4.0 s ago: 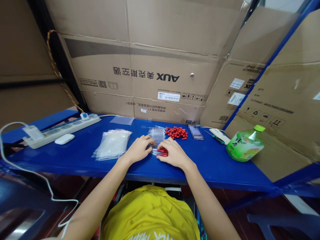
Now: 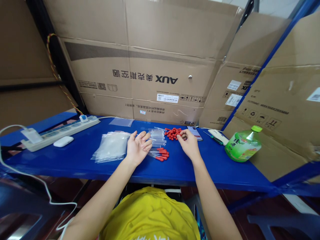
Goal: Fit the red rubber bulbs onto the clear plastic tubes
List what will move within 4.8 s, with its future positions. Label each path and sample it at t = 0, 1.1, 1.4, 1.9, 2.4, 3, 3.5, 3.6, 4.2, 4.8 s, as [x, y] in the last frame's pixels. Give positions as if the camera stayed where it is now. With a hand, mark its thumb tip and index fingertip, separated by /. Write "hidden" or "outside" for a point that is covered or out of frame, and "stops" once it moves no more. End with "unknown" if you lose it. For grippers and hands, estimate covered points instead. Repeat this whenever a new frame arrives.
clear plastic tube: [146, 140] [151, 140] [152, 140] [152, 142] [151, 143] [151, 144] [152, 144] [152, 144] [155, 141] [162, 117]
red rubber bulb: [179, 135] [158, 141] [159, 142] [158, 144] [158, 144] [157, 146] [159, 146] [158, 146] [164, 142] [170, 119]
left hand: [140, 130]/[139, 139] [145, 129]/[141, 139] [146, 128]/[141, 140] [147, 128]/[141, 140] [147, 129]/[142, 141] [148, 130]/[143, 141] [147, 130]/[142, 141] [147, 130]/[142, 141] [145, 126]/[146, 139] [161, 106]/[160, 108]
right hand: [178, 136]/[180, 136] [157, 144]/[156, 145] [158, 144]/[158, 145] [157, 144]/[158, 147] [157, 146]/[157, 148] [157, 148]/[156, 151] [158, 147]/[158, 150] [157, 146]/[158, 149] [160, 142]/[161, 142] [165, 118]/[169, 118]

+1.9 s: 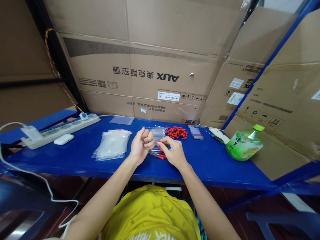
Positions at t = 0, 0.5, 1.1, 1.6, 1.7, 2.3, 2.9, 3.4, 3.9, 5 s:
clear plastic tube: [153, 141] [152, 141] [152, 142] [153, 142] [153, 142] [156, 139] [163, 116] [163, 115] [163, 117] [161, 121]
red rubber bulb: [159, 143] [159, 142] [158, 145] [159, 144] [159, 144] [165, 141] [171, 117] [169, 116] [169, 118] [166, 124]
left hand: [147, 127]/[142, 139] [148, 127]/[143, 139] [149, 128]/[144, 139] [148, 128]/[143, 140] [148, 128]/[142, 140] [146, 124]/[147, 138] [162, 104]/[161, 106] [159, 107]/[158, 108] [162, 108]/[159, 110] [163, 113]/[159, 114]
right hand: [158, 143]/[158, 146] [158, 144]/[157, 146] [158, 146]/[157, 149] [159, 145]/[159, 148] [158, 145]/[159, 147] [161, 141]/[162, 140] [166, 116]/[170, 117] [167, 118]/[167, 116] [167, 118]/[168, 118] [165, 124]/[165, 123]

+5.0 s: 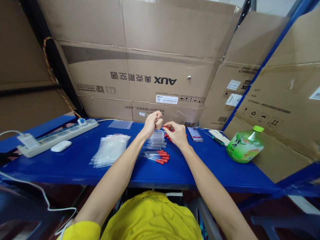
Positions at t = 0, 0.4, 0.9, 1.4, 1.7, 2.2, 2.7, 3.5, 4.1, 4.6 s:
red rubber bulb: [165, 127] [166, 123] [166, 122] [166, 124] [171, 121] [168, 122] [166, 122] stops
left hand: [162, 117]/[157, 117] [157, 114]/[153, 116] [158, 114]/[154, 117] [158, 114]/[155, 117] [152, 110]/[158, 114] [148, 113]/[151, 119] stops
right hand: [163, 128]/[163, 127] [162, 125]/[163, 123] [165, 122]/[165, 122] [165, 124]/[163, 124] [169, 122]/[167, 121] [166, 123]/[165, 121] [166, 122]/[165, 122] stops

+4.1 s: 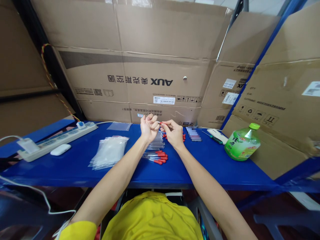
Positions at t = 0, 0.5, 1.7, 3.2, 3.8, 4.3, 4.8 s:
clear plastic tube: [157, 123] [157, 123] [156, 122] [155, 123] [157, 125] [151, 148] [151, 152]
red rubber bulb: [162, 124] [162, 123] [162, 124] [162, 125] [163, 127] [158, 148] [158, 152]
left hand: [146, 114]/[148, 121] [147, 114]/[149, 121] [146, 112]/[148, 120] [146, 111]/[147, 119] [150, 113]/[151, 119] [147, 115]/[149, 121] [156, 121]/[157, 126]
right hand: [162, 124]/[162, 124] [162, 124]/[162, 125] [162, 125]/[162, 130] [161, 127]/[161, 126] [161, 127]/[161, 128] [155, 149]/[159, 149] [162, 149]/[161, 147]

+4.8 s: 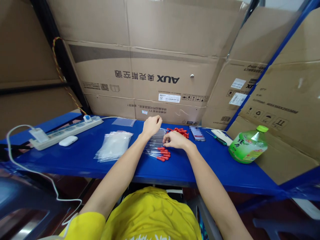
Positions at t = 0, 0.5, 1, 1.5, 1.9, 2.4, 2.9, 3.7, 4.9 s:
red rubber bulb: hidden hidden hidden hidden [183, 129] [183, 126] [175, 120] stops
left hand: [160, 119]/[161, 123] [169, 123]/[168, 126] [168, 125]/[170, 125] [171, 124]/[170, 126] [170, 124]/[169, 126] [171, 124]/[170, 126] [170, 120]/[170, 125] [172, 122]/[173, 124] [170, 121]/[170, 121]
right hand: [165, 146]/[164, 144] [171, 126]/[170, 126] [190, 128]/[184, 123] [187, 132]/[184, 128] [186, 132]/[181, 131] [183, 130]/[182, 127] [174, 122]/[172, 121] stops

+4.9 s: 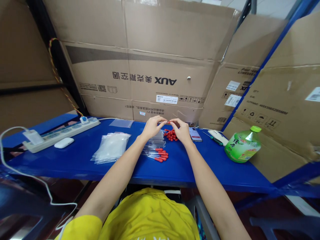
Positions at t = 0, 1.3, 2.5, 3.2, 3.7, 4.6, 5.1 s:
clear plastic tube: [165, 122] [158, 124] stops
red rubber bulb: [170, 122] [164, 127] [165, 125] [164, 127] [164, 126] [162, 128] [162, 127]
left hand: [168, 122]/[167, 123] [150, 113]/[151, 121] [149, 111]/[153, 119] [151, 113]/[152, 121] [149, 112]/[151, 120] [151, 113]/[150, 121] [152, 113]/[151, 121]
right hand: [171, 122]/[169, 122] [163, 128]/[165, 134] [164, 127]/[164, 129] [163, 128]/[164, 132] [165, 126]/[164, 130] [161, 129]/[163, 134] [162, 129]/[163, 134]

